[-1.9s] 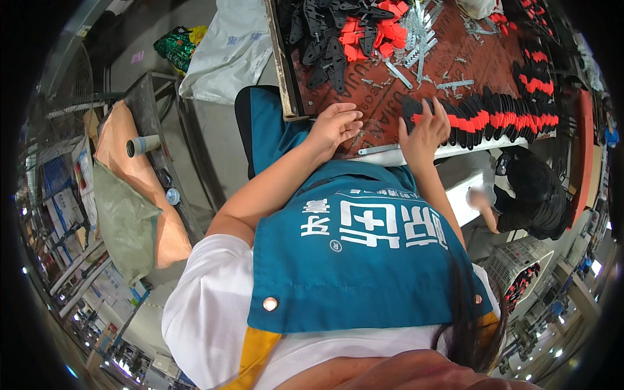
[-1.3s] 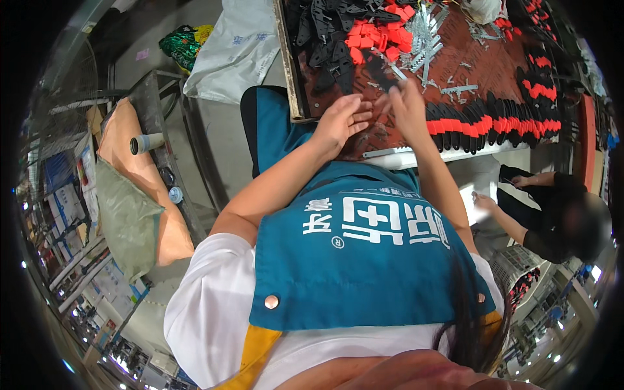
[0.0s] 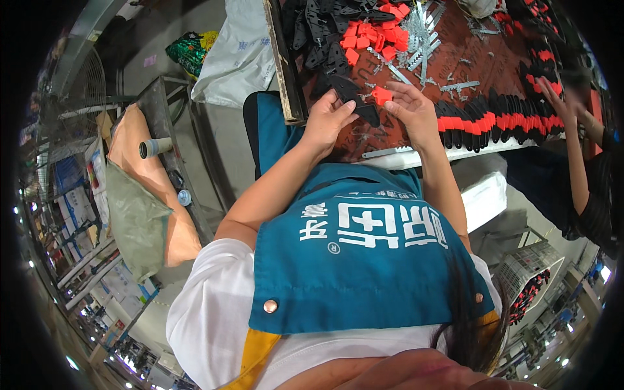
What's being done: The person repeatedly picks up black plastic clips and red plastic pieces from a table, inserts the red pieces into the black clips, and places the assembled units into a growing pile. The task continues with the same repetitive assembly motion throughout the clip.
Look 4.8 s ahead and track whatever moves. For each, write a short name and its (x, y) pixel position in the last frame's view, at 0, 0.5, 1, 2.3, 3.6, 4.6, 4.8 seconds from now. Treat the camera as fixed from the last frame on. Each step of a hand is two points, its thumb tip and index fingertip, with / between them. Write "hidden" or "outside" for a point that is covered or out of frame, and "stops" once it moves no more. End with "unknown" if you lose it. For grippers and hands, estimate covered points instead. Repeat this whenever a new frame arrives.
black plastic clip: (353, 98) (366, 107) (363, 117) (401, 131) (401, 131) hidden hidden
red plastic piece: (382, 96) (382, 110) (378, 122) (408, 126) hidden hidden hidden
black plastic clip: hidden hidden hidden (340, 77) (363, 97) (364, 102) (362, 107)
red plastic piece: hidden hidden hidden (416, 36) (391, 95) (381, 108) (378, 113)
left hand: (352, 102)/(354, 93) (362, 111)/(365, 100) (358, 120)/(363, 104) (364, 121)/(367, 116) (356, 87)/(354, 80) (358, 103)/(356, 93) (363, 109)/(360, 98)
right hand: (387, 103)/(387, 84) (387, 115)/(384, 104) (381, 125)/(381, 117) (421, 42)/(424, 33) (394, 107)/(390, 96) (383, 115)/(385, 108) (383, 120)/(382, 114)

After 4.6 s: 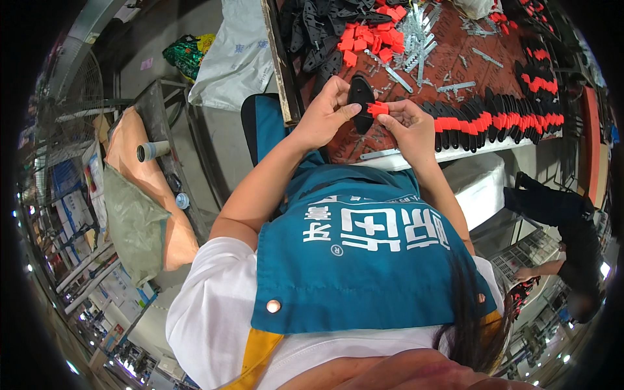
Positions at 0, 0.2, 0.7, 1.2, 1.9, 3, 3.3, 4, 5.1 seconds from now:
black plastic clip: (362, 103) (360, 108) (358, 105) (393, 128) (389, 137) (389, 137) (389, 137) hidden hidden
red plastic piece: (378, 109) (376, 114) (368, 102) (401, 130) (395, 133) (395, 133) (395, 133) hidden hidden
black plastic clip: hidden hidden (323, 76) (322, 79) (352, 110) (359, 95) (362, 103) (362, 127) (425, 115)
red plastic piece: hidden hidden hidden hidden (361, 60) (381, 99) (378, 111) (373, 127) (432, 119)
left hand: (355, 105)/(353, 94) (360, 110)/(357, 99) (357, 100)/(354, 99) (354, 101)/(342, 76) (350, 118)/(341, 100) (356, 95)/(355, 85) (360, 106)/(363, 90) (360, 121)/(367, 119) (371, 147)/(372, 138)
right hand: (380, 116)/(382, 109) (380, 121)/(380, 115) (362, 120)/(375, 96) (393, 144)/(410, 126) (357, 65)/(368, 54) (383, 107)/(384, 97) (383, 114)/(381, 105) (366, 133)/(375, 115) (410, 127)/(410, 106)

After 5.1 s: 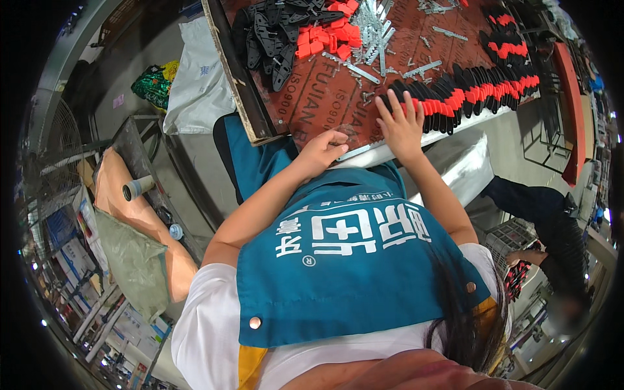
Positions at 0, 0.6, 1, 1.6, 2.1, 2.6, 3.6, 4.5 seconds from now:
black plastic clip: (394, 105) (411, 100) hidden hidden hidden hidden hidden hidden
black plastic clip: hidden hidden hidden (318, 97) (313, 104) (320, 103) (325, 105) (341, 111)
red plastic piece: hidden hidden hidden hidden (331, 57) (343, 91) (346, 110) (349, 108)
left hand: (346, 147)/(346, 138) (348, 149)/(349, 142) (348, 147)/(350, 140) (315, 99)/(321, 96) (310, 105)/(314, 104) (316, 104)/(319, 95) (323, 112)/(315, 87) (340, 117)/(343, 111)
right hand: (382, 119)/(378, 99) (404, 111)/(397, 92) (346, 39)/(346, 21) (337, 101)/(337, 108) (336, 61)/(331, 52) (350, 92)/(348, 86) (352, 113)/(351, 109) (350, 127)/(358, 98)

